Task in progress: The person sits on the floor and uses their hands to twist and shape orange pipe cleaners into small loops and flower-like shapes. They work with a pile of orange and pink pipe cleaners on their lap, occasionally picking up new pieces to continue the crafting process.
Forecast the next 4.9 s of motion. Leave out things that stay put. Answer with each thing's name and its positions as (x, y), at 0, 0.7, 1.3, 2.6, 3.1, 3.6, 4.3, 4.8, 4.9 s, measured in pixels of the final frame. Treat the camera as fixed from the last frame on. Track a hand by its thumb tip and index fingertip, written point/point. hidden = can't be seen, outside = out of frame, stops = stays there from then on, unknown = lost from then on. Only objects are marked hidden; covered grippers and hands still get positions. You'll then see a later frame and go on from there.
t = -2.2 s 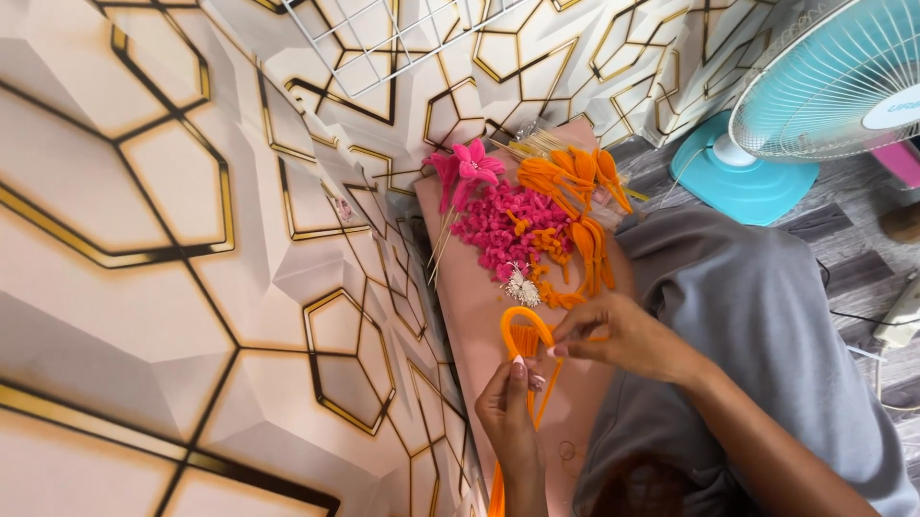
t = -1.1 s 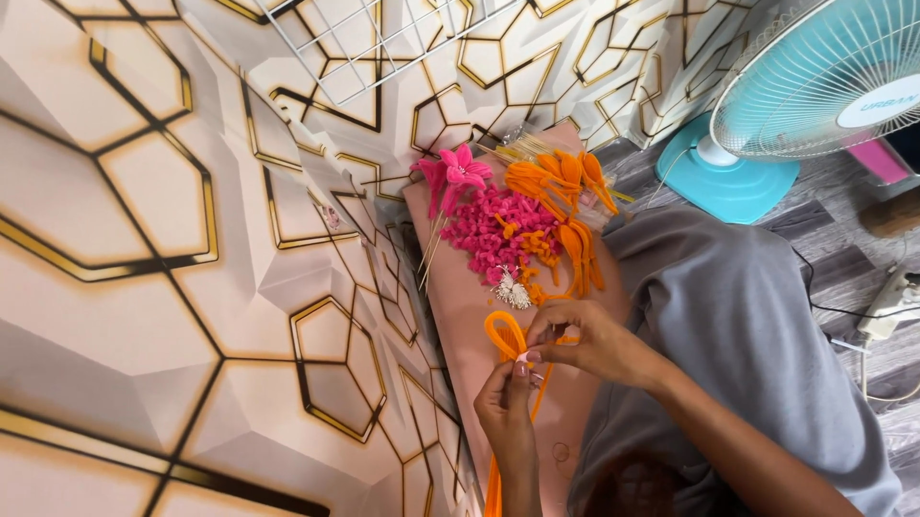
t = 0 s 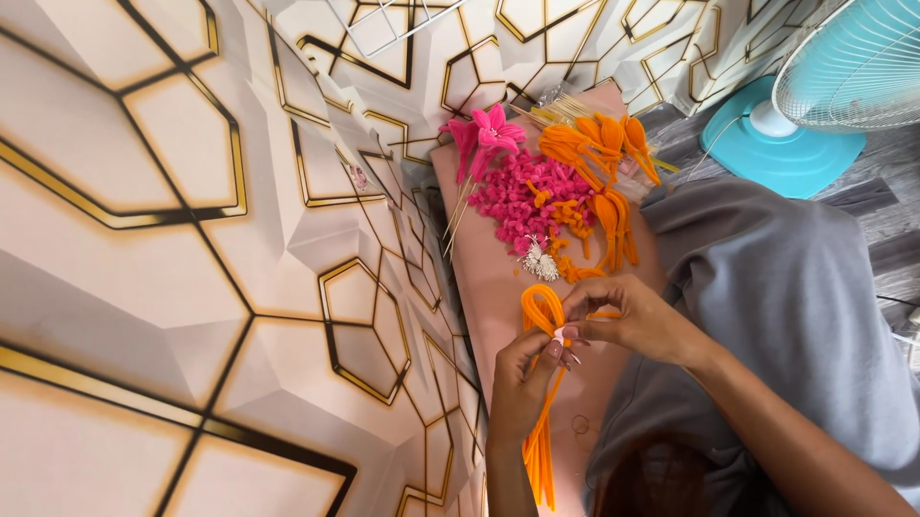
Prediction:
looped orange pipe cleaner petal: (543, 310) (541, 329) (560, 331) (577, 316) (585, 318) (596, 320) (600, 301) (607, 307) (608, 308)
left hand: (558, 339)/(575, 360) (571, 360)/(580, 375) (581, 378)/(583, 393) (594, 341)/(610, 347) (602, 341)/(616, 351) (609, 345)/(621, 355) (608, 329)/(616, 337) (616, 336)/(621, 340) (616, 337)/(622, 342)
right hand: (561, 333)/(565, 332) (563, 347)/(558, 342) (565, 362)/(569, 368) (578, 299)/(556, 288) (585, 298)/(568, 290) (591, 299)/(585, 293) (593, 282)/(581, 287) (593, 284)/(587, 293) (595, 284)/(590, 291)

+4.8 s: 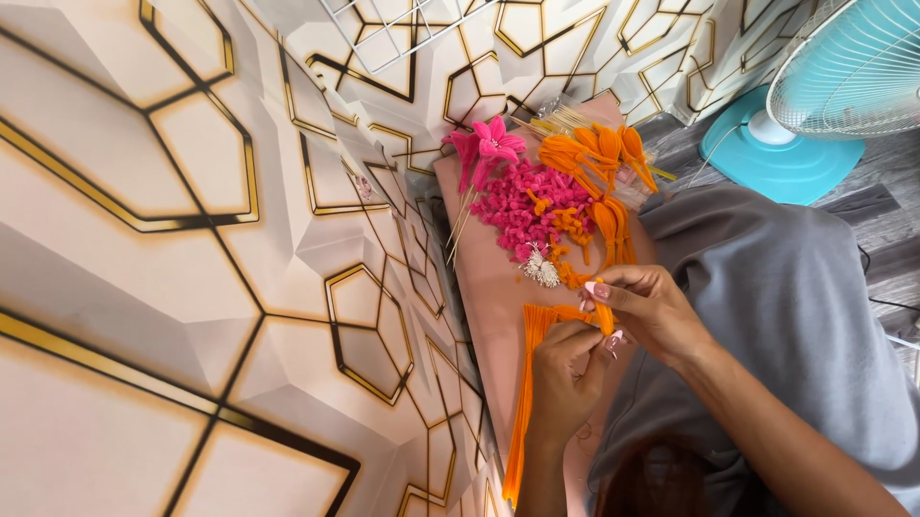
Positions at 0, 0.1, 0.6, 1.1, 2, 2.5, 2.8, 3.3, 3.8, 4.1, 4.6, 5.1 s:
looped orange pipe cleaner petal: (604, 310) (605, 312) (574, 292) (580, 294) (540, 305) (536, 302) (518, 306) (470, 297) (550, 298) (539, 298) (577, 326) (571, 316)
single long orange pipe cleaner: hidden hidden hidden (565, 379) (565, 379) (565, 379) (574, 385) (599, 274) (541, 346) (553, 354) (563, 331) (600, 328)
left hand: (612, 338)/(619, 342) (613, 339)/(620, 344) (590, 320)/(593, 328) (571, 327)/(577, 323) (535, 311)/(548, 309) (528, 310)/(538, 311) (511, 313)/(524, 312) (468, 298)/(466, 279) (552, 302)/(537, 273) (538, 301)/(534, 291) (574, 331)/(565, 282) (556, 295)/(568, 285)
right hand: (590, 288)/(584, 298) (592, 288)/(588, 296) (576, 316)/(571, 314) (586, 314)/(586, 309) (580, 296)/(567, 308) (590, 370)/(574, 360) (587, 370)/(591, 362) (632, 307)/(632, 295) (579, 315)/(579, 302) (581, 326)/(578, 315) (584, 314)/(583, 300) (584, 314)/(576, 295)

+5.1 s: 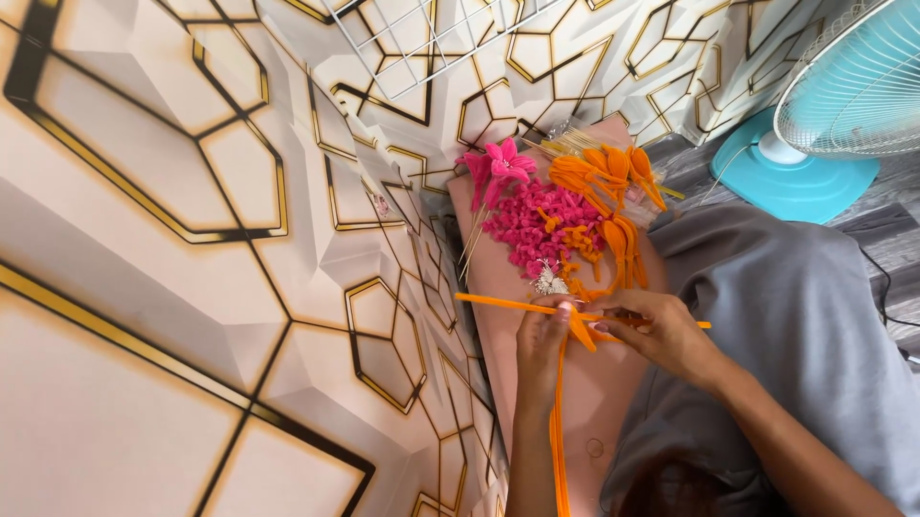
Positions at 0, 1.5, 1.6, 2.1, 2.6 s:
looped orange pipe cleaner petal: (578, 327) (615, 328) (615, 327) (621, 312) (618, 324)
single long orange pipe cleaner: (582, 314) (588, 331) (590, 338) (604, 363) (608, 357)
left hand: (563, 306)/(575, 298) (611, 347)/(635, 358) (617, 357)/(632, 369) (603, 363)/(629, 341) (616, 334)/(647, 336)
right hand: (591, 326)/(583, 307) (619, 329)/(606, 307) (619, 323)/(607, 302) (627, 313)/(621, 297) (622, 319)/(614, 301)

